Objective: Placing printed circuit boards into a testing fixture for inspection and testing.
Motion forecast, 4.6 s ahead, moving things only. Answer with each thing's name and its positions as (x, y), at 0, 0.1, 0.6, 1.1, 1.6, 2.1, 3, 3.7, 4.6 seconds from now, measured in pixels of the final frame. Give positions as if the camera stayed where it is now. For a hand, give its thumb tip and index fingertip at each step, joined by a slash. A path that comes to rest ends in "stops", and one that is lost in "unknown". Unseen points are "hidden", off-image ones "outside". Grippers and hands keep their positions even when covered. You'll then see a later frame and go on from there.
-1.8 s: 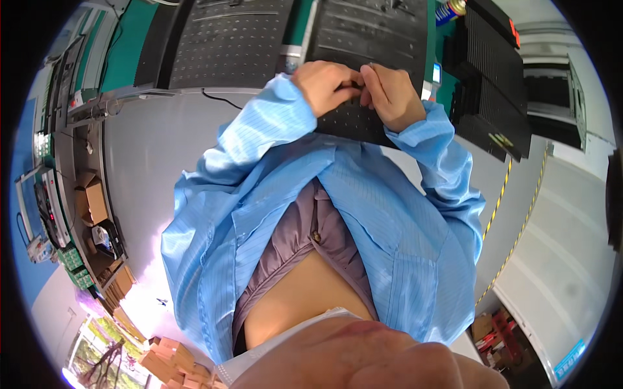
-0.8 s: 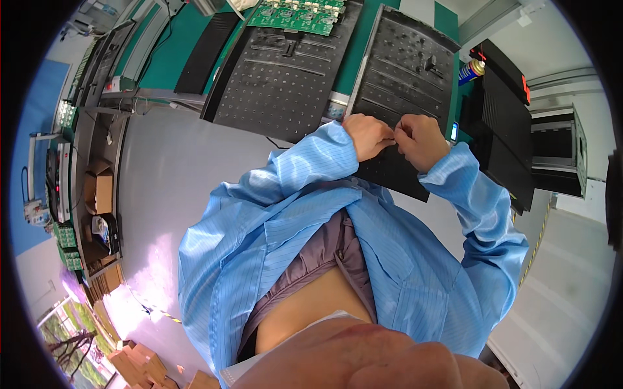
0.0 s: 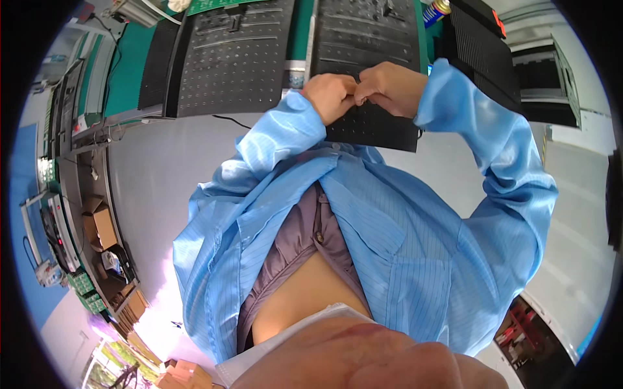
black slotted T-shaped clamp: hidden hidden hidden hidden hidden (359, 107) (358, 109) (356, 109) (363, 93)
left hand: (355, 95)/(354, 93) (355, 95)/(350, 95) (364, 101)/(367, 97) (360, 99)/(359, 96) (363, 92)/(356, 92) (358, 101)/(352, 100) (355, 98)/(351, 97) (355, 103)/(351, 101) (350, 86)/(358, 78)
right hand: (375, 98)/(366, 98) (378, 107)/(367, 105) (367, 80)/(367, 77) (367, 98)/(365, 97) (383, 86)/(376, 76) (373, 85)/(362, 71) (372, 99)/(364, 90) (368, 99)/(361, 97) (372, 103)/(367, 97)

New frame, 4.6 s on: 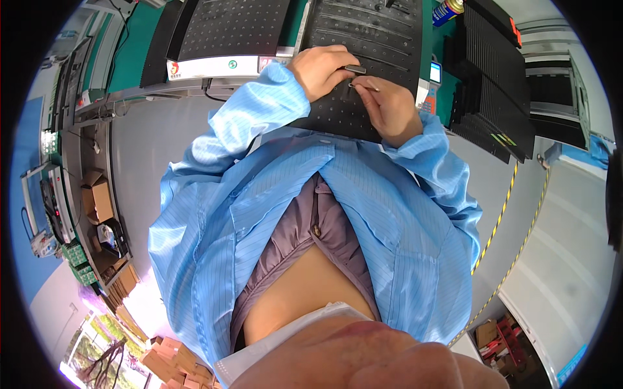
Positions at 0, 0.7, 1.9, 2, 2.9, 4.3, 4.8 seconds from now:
thin hex key: (368, 88) (364, 84) (375, 71) (378, 73) (424, 12) outside outside
left hand: (342, 73)/(352, 65) (343, 83)/(345, 77) (340, 53)/(340, 45) (346, 45)/(345, 41) (375, 13)/(380, 7) (395, 2)/outside (394, 0)/outside
right hand: (362, 91)/(357, 84) (362, 84)/(357, 81) (402, 75)/(384, 73) (402, 77)/(384, 75) (443, 5)/(432, 14) outside outside

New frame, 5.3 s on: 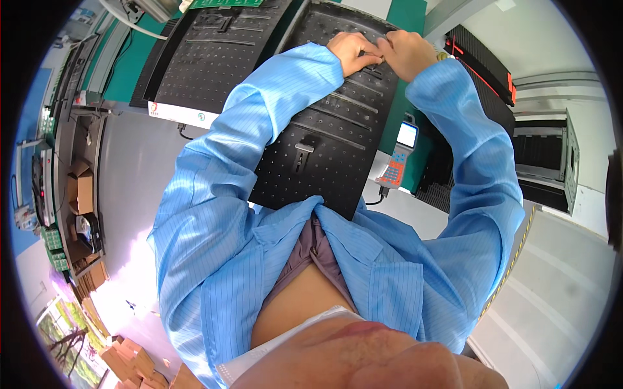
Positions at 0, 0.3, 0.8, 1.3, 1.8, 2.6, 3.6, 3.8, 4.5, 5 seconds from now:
right hand: (383, 40)/(395, 51) (382, 42)/(396, 56) (386, 44)/(397, 56) (379, 49)/(389, 48) (392, 53)/(392, 45) (389, 52)/(388, 54) (386, 55)/(381, 47) (391, 52)/(389, 48) (377, 50)/(373, 52) (385, 47)/(375, 52)

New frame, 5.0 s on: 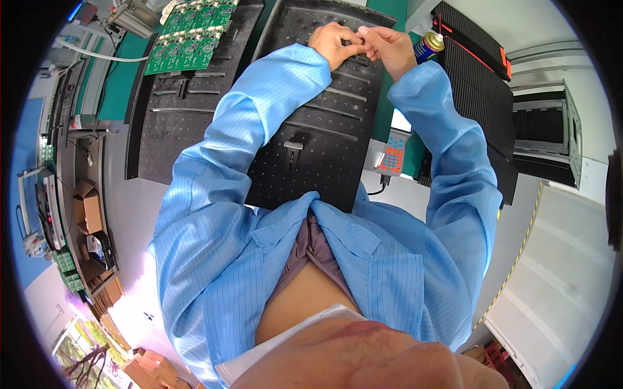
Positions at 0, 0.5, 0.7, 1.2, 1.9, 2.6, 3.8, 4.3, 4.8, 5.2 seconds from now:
thin hex key: (362, 38) (367, 36) (367, 42) (372, 46) (368, 50) (365, 49) (368, 33) (365, 35) (364, 40) (365, 41)
black slotted T-shaped clamp: (356, 59) (354, 56) (354, 53) (357, 57) (354, 57) (359, 61) (370, 59) stops
left hand: (360, 50)/(358, 45) (347, 60)/(355, 41) (345, 63)/(354, 45) (346, 48)/(351, 32) (349, 65)/(358, 40) (345, 61)/(357, 43) (353, 58)/(353, 55) stops
right hand: (367, 33)/(358, 40) (365, 45)/(363, 47) (363, 51)/(361, 51) (364, 53)/(362, 50) (362, 58)/(360, 58) (365, 52)/(366, 48) (363, 37)/(362, 38) (364, 27)/(360, 22) (369, 25)/(377, 28) (363, 29)/(363, 36)

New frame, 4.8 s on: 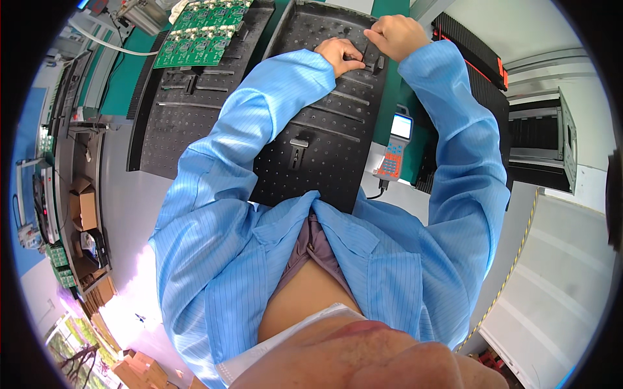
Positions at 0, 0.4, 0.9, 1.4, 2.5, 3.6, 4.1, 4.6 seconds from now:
green printed circuit board panel: (201, 32) (201, 32) (201, 32) (201, 32) (201, 32) (279, 40) (337, 40) (335, 39)
left hand: (356, 65)/(359, 61) (357, 65)/(359, 62) (355, 64)/(359, 61) (356, 62)/(361, 50) (129, 93)/(134, 86) outside (281, 44)/(284, 22) (286, 68)/(287, 35)
right hand: (372, 33)/(379, 36) (367, 37)/(367, 43) (361, 31)/(367, 46) (409, 13)/(399, 20) (238, 37)/(238, 41) (355, 104)/(351, 91) (383, 80)/(381, 74) (381, 77)/(381, 73)

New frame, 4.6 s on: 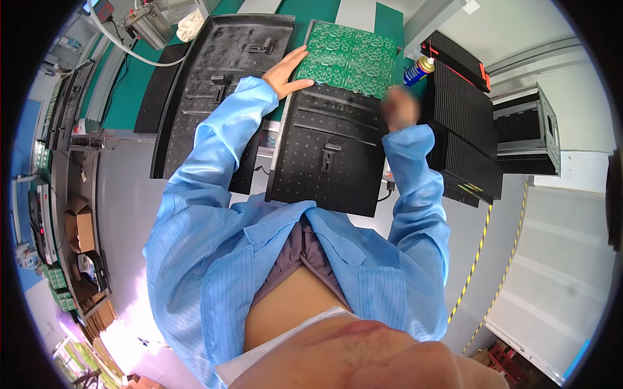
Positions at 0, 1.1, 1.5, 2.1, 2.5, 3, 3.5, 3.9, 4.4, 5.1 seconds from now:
right hand: (390, 91)/(389, 87) (380, 91)/(377, 91) (379, 92)/(376, 91) (381, 91)/(378, 90) (386, 93)/(388, 79) (380, 94)/(380, 78) (380, 95)/(380, 78) (383, 94)/(383, 78) (395, 52)/(389, 55) (388, 47)/(384, 49)

